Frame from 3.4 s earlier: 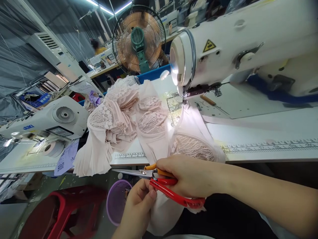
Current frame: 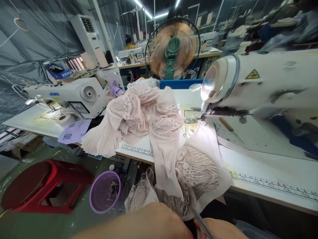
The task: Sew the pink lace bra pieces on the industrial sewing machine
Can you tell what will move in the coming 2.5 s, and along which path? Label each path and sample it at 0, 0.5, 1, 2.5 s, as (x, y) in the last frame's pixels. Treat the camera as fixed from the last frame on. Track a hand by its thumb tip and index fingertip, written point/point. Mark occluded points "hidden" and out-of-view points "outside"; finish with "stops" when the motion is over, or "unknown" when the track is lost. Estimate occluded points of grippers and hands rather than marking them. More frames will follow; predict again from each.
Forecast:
red and orange scissors: hidden hidden (227, 237) (282, 225)
pink lace bra piece: hidden (198, 219) (196, 232) (222, 235)
left hand: outside (163, 205)/(160, 206) (192, 223)/(183, 221) (210, 216)/(224, 195)

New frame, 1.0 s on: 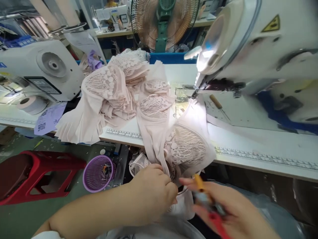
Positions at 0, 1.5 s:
red and orange scissors: (209, 206) (266, 196)
pink lace bra piece: (181, 204) (208, 212)
left hand: (178, 198)/(170, 197) (198, 195)/(216, 176)
right hand: (195, 205)/(197, 203) (232, 203)/(223, 193)

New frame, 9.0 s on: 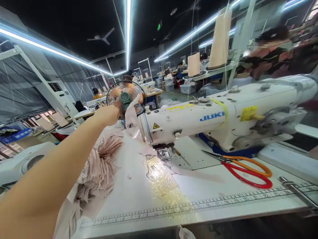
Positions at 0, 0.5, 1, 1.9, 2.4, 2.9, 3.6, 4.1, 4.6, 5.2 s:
pink lace bra piece: hidden outside (129, 214) (125, 194) (114, 194) (120, 178) (128, 166) (120, 179) (121, 178) (122, 177)
left hand: (121, 119)/(118, 122) outside/(166, 226) (129, 184)/(131, 189) (130, 163)/(129, 172) (120, 169)/(108, 173) (150, 175)/(152, 180) (153, 175)/(154, 169) (154, 186)/(154, 176) (162, 173)/(156, 164) (163, 175)/(156, 170)

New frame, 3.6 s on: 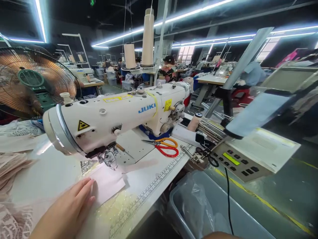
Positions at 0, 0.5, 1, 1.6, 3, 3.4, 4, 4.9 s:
pink lace bra piece: (35, 212) outside outside outside (24, 236) (25, 236) (19, 238) (11, 236)
left hand: (90, 196)/(94, 185) (92, 214)/(92, 198) (103, 187)/(95, 178) (104, 188)/(96, 185) (105, 185)/(97, 177) (105, 186)/(97, 176) (105, 185)/(98, 174) (96, 199)/(103, 188)

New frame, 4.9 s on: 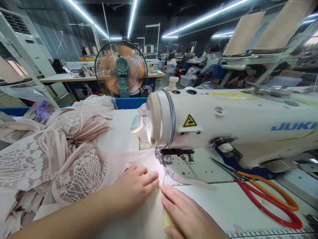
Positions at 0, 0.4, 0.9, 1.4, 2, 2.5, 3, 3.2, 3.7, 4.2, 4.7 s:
pink lace bra piece: (98, 174) (97, 173) (98, 170) (98, 167) (97, 167) (99, 164) (95, 167) (92, 172) (86, 175) (91, 170) (93, 169)
left hand: (152, 190)/(159, 184) (149, 190)/(158, 185) (150, 180)/(153, 179) (147, 171)/(151, 167) (148, 169)/(151, 164) (146, 167)/(149, 162) (145, 172)/(148, 163) (134, 185)/(134, 181) (147, 175)/(142, 176) (149, 166)/(145, 170) (146, 169)/(147, 169)
right hand: (169, 222)/(161, 199) (175, 215)/(166, 200) (174, 215)/(166, 202) (175, 216)/(167, 205) (182, 211)/(176, 207) (193, 202)/(189, 200) outside/(151, 227) outside/(152, 221) (145, 205)/(152, 204) (150, 193)/(151, 175) (157, 193)/(156, 179)

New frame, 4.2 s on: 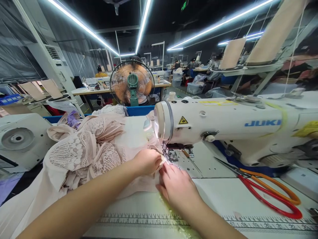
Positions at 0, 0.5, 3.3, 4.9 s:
pink lace bra piece: (113, 161) (115, 159) (130, 158) (129, 164)
left hand: (158, 160)/(155, 164) (156, 162)/(157, 161) (161, 172)/(161, 170) (164, 178)/(165, 165)
right hand: (160, 182)/(160, 168) (166, 181)/(165, 171) (161, 177)/(157, 167) (175, 197)/(169, 186)

